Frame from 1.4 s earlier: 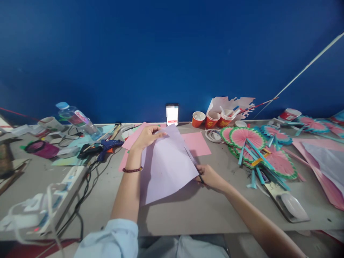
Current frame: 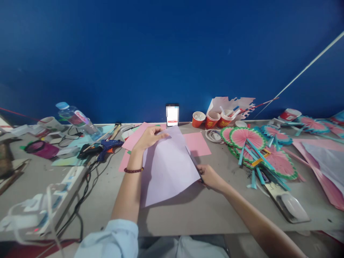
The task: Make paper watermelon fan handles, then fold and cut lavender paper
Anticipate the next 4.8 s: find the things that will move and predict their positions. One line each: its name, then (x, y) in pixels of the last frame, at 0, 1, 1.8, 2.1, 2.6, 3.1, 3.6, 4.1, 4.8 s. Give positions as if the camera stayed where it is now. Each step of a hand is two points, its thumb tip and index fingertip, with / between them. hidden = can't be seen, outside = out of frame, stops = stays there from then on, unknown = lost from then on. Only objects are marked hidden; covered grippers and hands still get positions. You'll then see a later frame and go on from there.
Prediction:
left hand: (170, 135)/(167, 136) (170, 136)/(168, 138) (171, 135)/(167, 138) (172, 136)/(168, 139) (175, 137)/(168, 140) stops
right hand: (200, 179)/(195, 178) (200, 178)/(196, 178) (195, 176)/(190, 175) (194, 176)/(189, 175) stops

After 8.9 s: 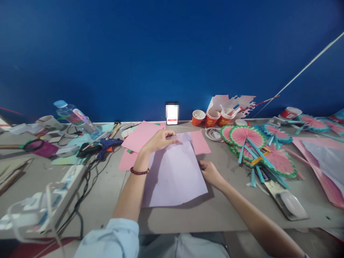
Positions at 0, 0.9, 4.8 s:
left hand: (182, 141)/(175, 143) (183, 145)/(176, 146) (186, 148)/(172, 147)

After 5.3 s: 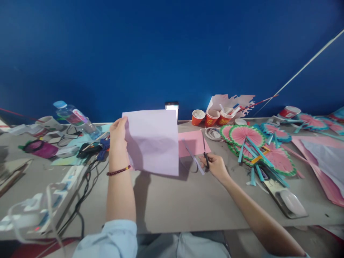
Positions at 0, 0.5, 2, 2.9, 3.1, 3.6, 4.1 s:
large lavender paper sheet: (153, 142) (146, 136) (142, 152) stops
black-handled scissors: (205, 154) (202, 154) (215, 148) stops
thin lavender paper strip: (189, 152) (189, 152) (195, 164) (201, 181) (197, 179) stops
thin lavender paper strip: (198, 165) (198, 165) (198, 165) (192, 157) (190, 156) (188, 156) (187, 158)
left hand: (126, 117)/(126, 120) (119, 127)/(121, 127) (186, 161)/(185, 154) (189, 179)/(189, 177) (188, 175)/(188, 164) (188, 175)/(187, 160) (188, 174)/(185, 159)
right hand: (199, 157)/(203, 166) (199, 158)/(204, 165) (215, 150)/(217, 149) (193, 164)/(193, 157) (196, 160)/(194, 158) (195, 162)/(190, 157) (195, 165)/(190, 156)

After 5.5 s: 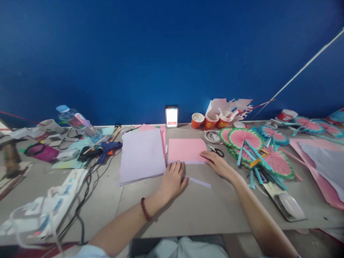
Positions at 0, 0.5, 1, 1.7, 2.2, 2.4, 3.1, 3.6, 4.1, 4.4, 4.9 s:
large lavender paper sheet: (142, 155) (142, 155) (141, 156) (139, 150) (140, 146) (140, 138) (138, 133) (139, 139) (137, 134) (138, 136) (140, 137)
thin lavender paper strip: (189, 162) (189, 162) (188, 162) (186, 160) (172, 162) stops
green paper sheet: hidden hidden hidden (160, 141) (160, 141) (157, 142) (157, 142) (157, 143) (153, 144) (155, 144) (159, 144)
left hand: (187, 177)/(186, 164) (186, 177)/(184, 164) (174, 171)/(176, 157) (146, 171)/(156, 158) (142, 163)/(151, 153) (137, 147)/(141, 136) (150, 139)/(151, 140) (150, 149)/(151, 136) (141, 142)/(145, 137) (152, 147)/(151, 140) (155, 150)/(154, 146)
right hand: (205, 160)/(199, 154) (205, 160)/(200, 153) (205, 159)/(199, 155) (203, 158)/(196, 155) (174, 156)/(167, 154) (165, 148)/(158, 144) (162, 147)/(156, 141) (161, 141)/(159, 143) (166, 145)/(161, 148) (164, 143)/(159, 146) (166, 146)/(162, 149)

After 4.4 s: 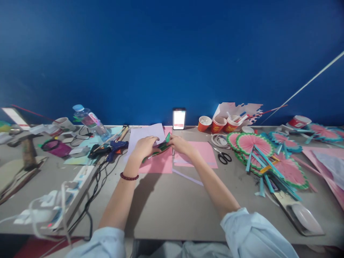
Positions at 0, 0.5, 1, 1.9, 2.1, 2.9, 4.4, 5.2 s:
left hand: (160, 147)/(159, 140) (162, 150)/(162, 146) (163, 149)/(161, 150) (162, 148)/(161, 148) stops

